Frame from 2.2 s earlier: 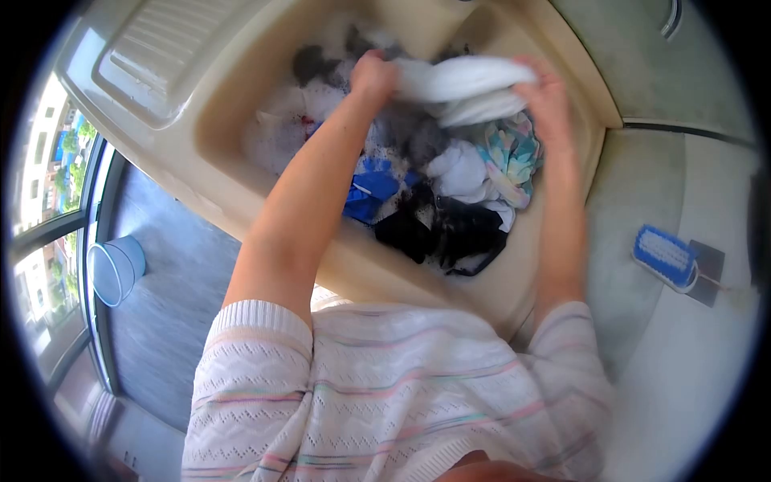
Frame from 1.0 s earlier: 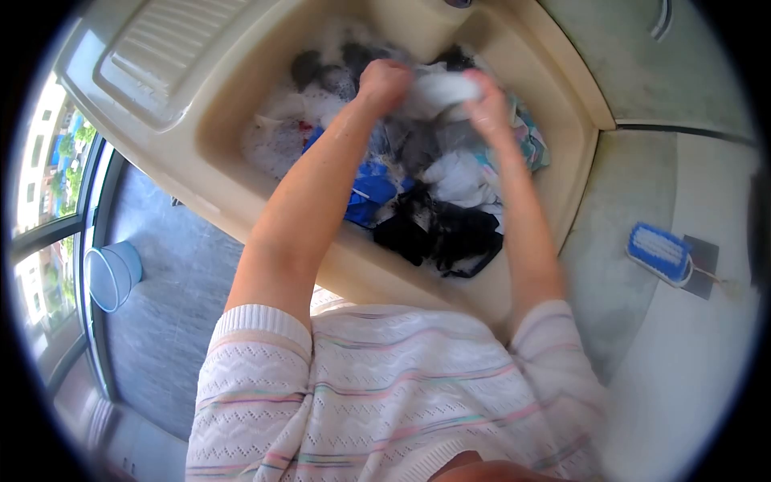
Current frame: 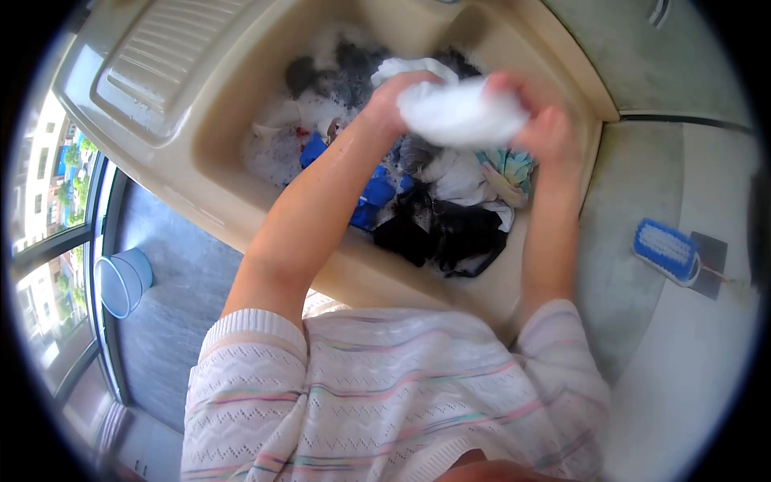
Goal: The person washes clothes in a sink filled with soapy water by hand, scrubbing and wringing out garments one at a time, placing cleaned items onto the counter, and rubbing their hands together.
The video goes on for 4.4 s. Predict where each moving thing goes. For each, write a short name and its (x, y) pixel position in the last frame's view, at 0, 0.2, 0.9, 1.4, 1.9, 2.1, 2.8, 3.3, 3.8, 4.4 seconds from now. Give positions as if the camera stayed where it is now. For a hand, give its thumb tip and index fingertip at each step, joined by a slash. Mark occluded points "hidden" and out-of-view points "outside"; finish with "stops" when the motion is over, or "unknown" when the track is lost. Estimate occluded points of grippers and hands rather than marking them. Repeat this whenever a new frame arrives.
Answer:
white garment: (458, 111) (450, 91) (462, 100) (434, 117) (457, 105) (462, 105) (460, 91) (494, 109) (408, 93) (68, 86)
left hand: (429, 71)/(451, 80) (440, 70)/(463, 66) (485, 97)/(484, 96) (456, 119)/(432, 99) (468, 80)/(485, 71) (463, 61)/(486, 67) (475, 131)/(461, 115) (496, 91)/(486, 78) (422, 5)/(445, 22) unknown
right hand: (508, 130)/(490, 86) (475, 70)/(457, 57) (474, 57)/(463, 57) (418, 80)/(418, 68) (522, 90)/(479, 62) (505, 67)/(481, 55) (452, 64)/(460, 68) (558, 92)/(512, 72) (430, 199)/(406, 161) (389, 148)/(379, 133)

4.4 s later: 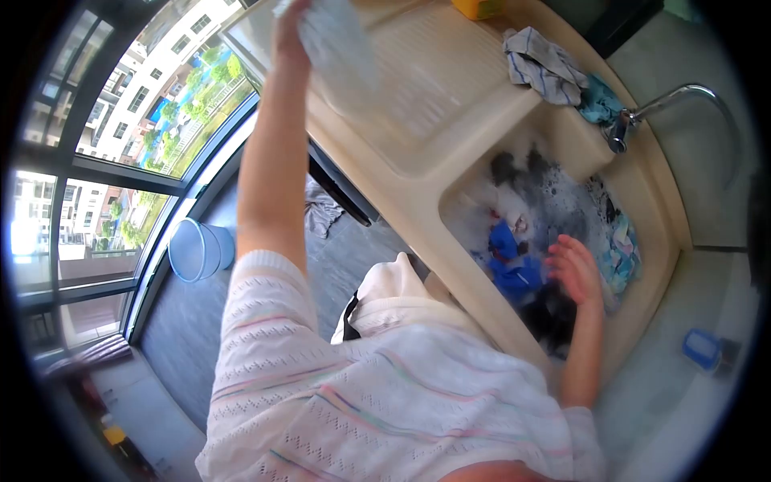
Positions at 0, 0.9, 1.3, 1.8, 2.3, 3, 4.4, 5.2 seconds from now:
dark gray garment: (560, 214) (550, 215) (558, 227) (548, 218) (552, 224) (569, 214) (601, 219) (576, 219)
left hand: outside (556, 199)/(560, 186) (572, 211)/(565, 211) (557, 198)/(552, 205) (558, 208)/(556, 206) (553, 170)/(556, 168) (538, 150)/(541, 143) (541, 182)/(549, 177)
right hand: (569, 251)/(562, 237) (563, 232)/(565, 232) (581, 233)/(582, 234) (566, 197)/(568, 198) (567, 226)/(573, 225) (603, 269)/(600, 265) (666, 244)/(667, 241) (621, 232)/(620, 225)

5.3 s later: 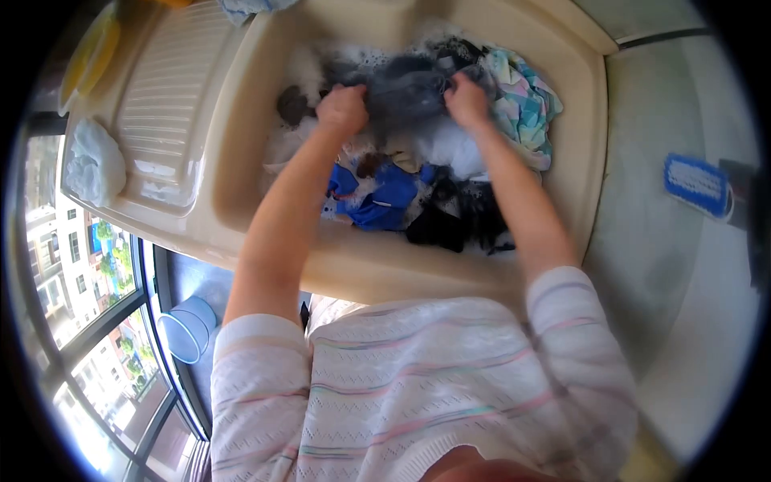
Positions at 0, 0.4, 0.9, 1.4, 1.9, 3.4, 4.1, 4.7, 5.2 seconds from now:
dark gray garment: (406, 94) (409, 100) (407, 130) (439, 84) (414, 88) (367, 88) (403, 90) (393, 102) (384, 102)
left hand: (354, 108)/(361, 87) (334, 107)/(354, 93) (338, 188)/(348, 170) (387, 75)/(383, 62) (404, 101)/(404, 113) (372, 90)/(376, 90) (403, 94)/(404, 88) (373, 90)/(371, 94) (390, 107)/(387, 107)
right hand: (450, 86)/(453, 81) (479, 85)/(474, 78) (482, 141)/(479, 141) (496, 48)/(484, 60) (438, 102)/(441, 98) (344, 98)/(361, 88) (395, 101)/(405, 87) (411, 97)/(423, 86) (348, 89)/(363, 81)

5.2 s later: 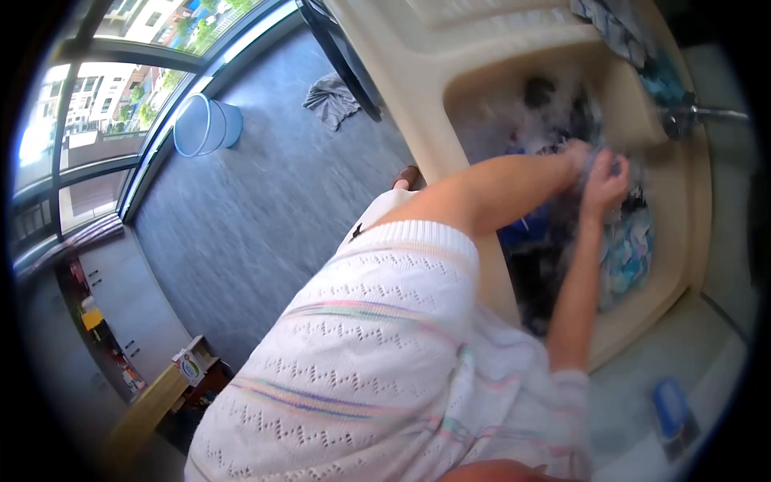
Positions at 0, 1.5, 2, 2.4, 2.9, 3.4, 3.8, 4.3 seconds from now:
dark gray garment: (593, 171) (584, 180) (592, 170) (592, 172) (626, 215) (639, 214) (619, 207) (596, 191)
left hand: (581, 173)/(576, 169) (596, 149)/(592, 155) (596, 150)/(586, 126) (606, 163)/(603, 171) (608, 238)/(627, 208) (626, 178)/(627, 176) (621, 161)/(628, 163) (613, 152)/(621, 169)
right hand: (607, 151)/(612, 155) (600, 172)/(601, 169) (601, 190)/(611, 192) (600, 166)/(607, 167) (641, 216)/(645, 207) (655, 242)/(661, 224) (644, 218)/(641, 206) (630, 164)/(621, 167)

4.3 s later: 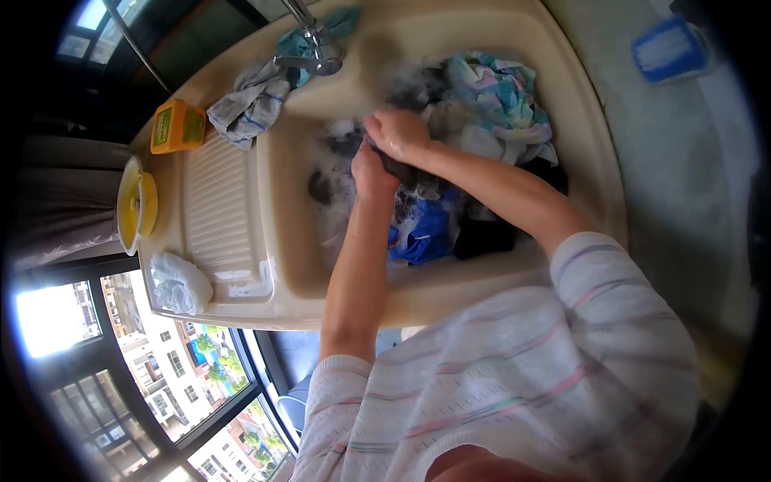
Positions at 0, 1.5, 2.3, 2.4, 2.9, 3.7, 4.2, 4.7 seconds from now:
dark gray garment: (400, 159) (422, 146) (413, 147) (415, 149) (404, 158) (416, 164) (410, 146) (372, 152)
left hand: (364, 134)/(381, 125) (383, 129)/(391, 128) (362, 128)/(378, 127) (386, 147)/(385, 146) (375, 147)/(388, 143) (386, 142)/(396, 143) (377, 153)/(367, 144) (330, 131)/(336, 125)
right hand: (368, 123)/(377, 127) (417, 115)/(408, 100) (410, 93)/(423, 96) (409, 113)/(421, 109) (365, 170)/(372, 166) (422, 144)/(429, 135) (393, 101)/(406, 108) (400, 161)/(400, 148)

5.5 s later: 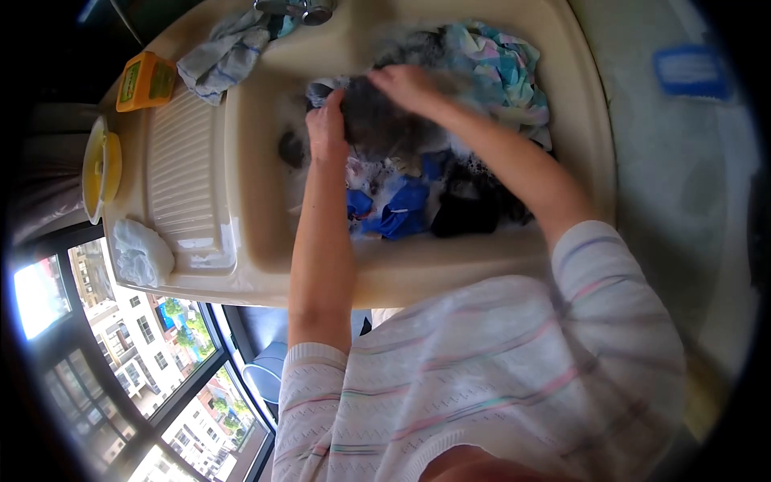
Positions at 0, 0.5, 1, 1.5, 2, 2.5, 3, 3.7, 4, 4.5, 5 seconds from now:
dark gray garment: (378, 116) (386, 122) (384, 107) (388, 122) (382, 120) (374, 127) (395, 124) (394, 133) (396, 128) (381, 124) (407, 111)
left hand: (343, 91)/(345, 96) (360, 109)/(361, 95) (346, 89)/(355, 88) (357, 83)/(372, 84) (348, 90)/(352, 88) (321, 109)/(343, 90) (358, 94)/(367, 91) (363, 99)/(375, 99) (363, 94)/(376, 98) (361, 115)/(367, 111) (402, 123)/(402, 103)
right hand: (369, 74)/(386, 85) (366, 109)/(368, 94) (388, 63)/(384, 72) (360, 73)/(372, 80) (387, 95)/(383, 86) (323, 119)/(334, 106) (384, 79)/(398, 87) (362, 90)/(368, 97) (384, 85)/(392, 95) (364, 113)/(373, 115) (428, 93)/(415, 80)

